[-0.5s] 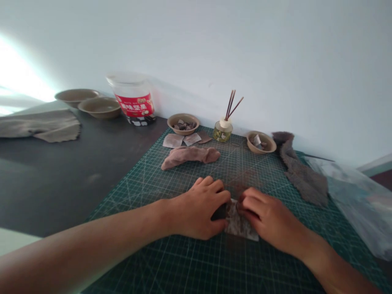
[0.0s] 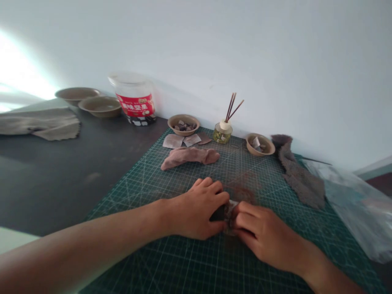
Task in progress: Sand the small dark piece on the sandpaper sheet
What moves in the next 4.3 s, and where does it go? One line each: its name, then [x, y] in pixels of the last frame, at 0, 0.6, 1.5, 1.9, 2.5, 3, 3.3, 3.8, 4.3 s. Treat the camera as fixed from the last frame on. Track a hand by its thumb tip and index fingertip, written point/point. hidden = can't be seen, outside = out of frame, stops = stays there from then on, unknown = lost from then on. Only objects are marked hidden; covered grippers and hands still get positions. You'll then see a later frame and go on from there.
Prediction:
small dark brown piece: [231, 221] [238, 228] [245, 206] [241, 218] [245, 214] [235, 208] [235, 211] [243, 229] [239, 202]
right hand: [240, 222]/[242, 228] [243, 225]/[246, 233] [244, 214]/[247, 223] [243, 218]/[246, 227] [244, 220]/[247, 227] [242, 217]/[246, 224] [243, 220]/[247, 229] [242, 224]/[249, 232] [242, 215]/[247, 223]

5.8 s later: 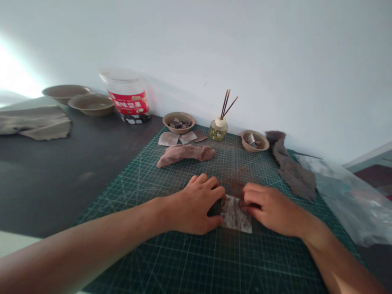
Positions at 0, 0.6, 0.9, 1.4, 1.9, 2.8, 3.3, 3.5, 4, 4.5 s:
small dark brown piece: [241, 202] [237, 199] [239, 202] [232, 202] [238, 224] [238, 227] [242, 198] [231, 208] [235, 228] [240, 201]
right hand: [241, 213]/[245, 220] [238, 210]/[241, 216] [239, 211]/[243, 217] [240, 212]/[244, 218] [240, 219]/[243, 224] [241, 222]/[246, 231] [242, 211]/[245, 220] [240, 212]/[243, 220] [238, 222]/[244, 230] [239, 213]/[243, 221]

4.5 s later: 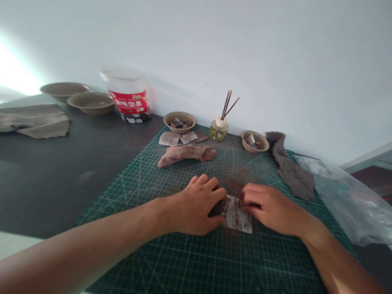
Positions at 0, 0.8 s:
small dark brown piece: [241, 202] [256, 184]
left hand: [222, 221]/[222, 206] [239, 194]/[242, 186]
right hand: [239, 213]/[244, 222] [262, 187]/[258, 178]

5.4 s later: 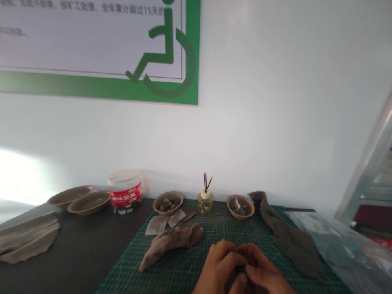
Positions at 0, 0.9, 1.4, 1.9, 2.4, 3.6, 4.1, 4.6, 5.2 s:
small dark brown piece: hidden [244, 262] [245, 269] [247, 274] [245, 273] [248, 276] [246, 275] [248, 276] [246, 279]
left hand: [242, 277]/[246, 268] [240, 264]/[246, 257] [244, 275]/[249, 266] [241, 264]/[246, 269] [247, 277]/[248, 270] [242, 270]/[250, 268] [247, 284]/[251, 273] [243, 271]/[250, 272] [242, 267]/[249, 269]

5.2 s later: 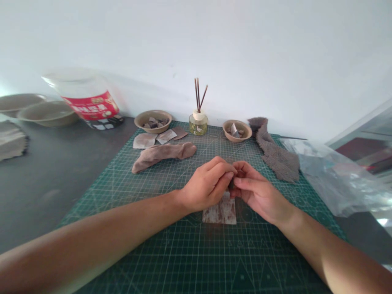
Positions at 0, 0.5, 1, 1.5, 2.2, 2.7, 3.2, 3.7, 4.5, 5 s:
small dark brown piece: [232, 183] [221, 206] [218, 208] [219, 209] [218, 204] [219, 202] [215, 201] [219, 211] [218, 197] [221, 213]
left hand: [229, 175]/[236, 176] [211, 200]/[216, 194] [210, 210]/[204, 206] [203, 221]/[203, 207] [205, 222]/[205, 203] [205, 213]/[205, 203] [206, 218]/[207, 203] stops
right hand: [235, 180]/[233, 173] [221, 210]/[221, 208] [221, 209]/[222, 210] [227, 212]/[222, 218] [224, 209]/[218, 212] [226, 206]/[221, 210] [221, 206]/[219, 211] [221, 211]/[221, 217] [224, 205]/[224, 212] [227, 208]/[228, 216]

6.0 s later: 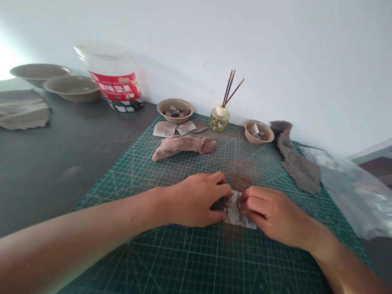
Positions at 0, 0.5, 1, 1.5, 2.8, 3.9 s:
small dark brown piece: [242, 205] [230, 209] [243, 197] [230, 217] [234, 210] [243, 196]

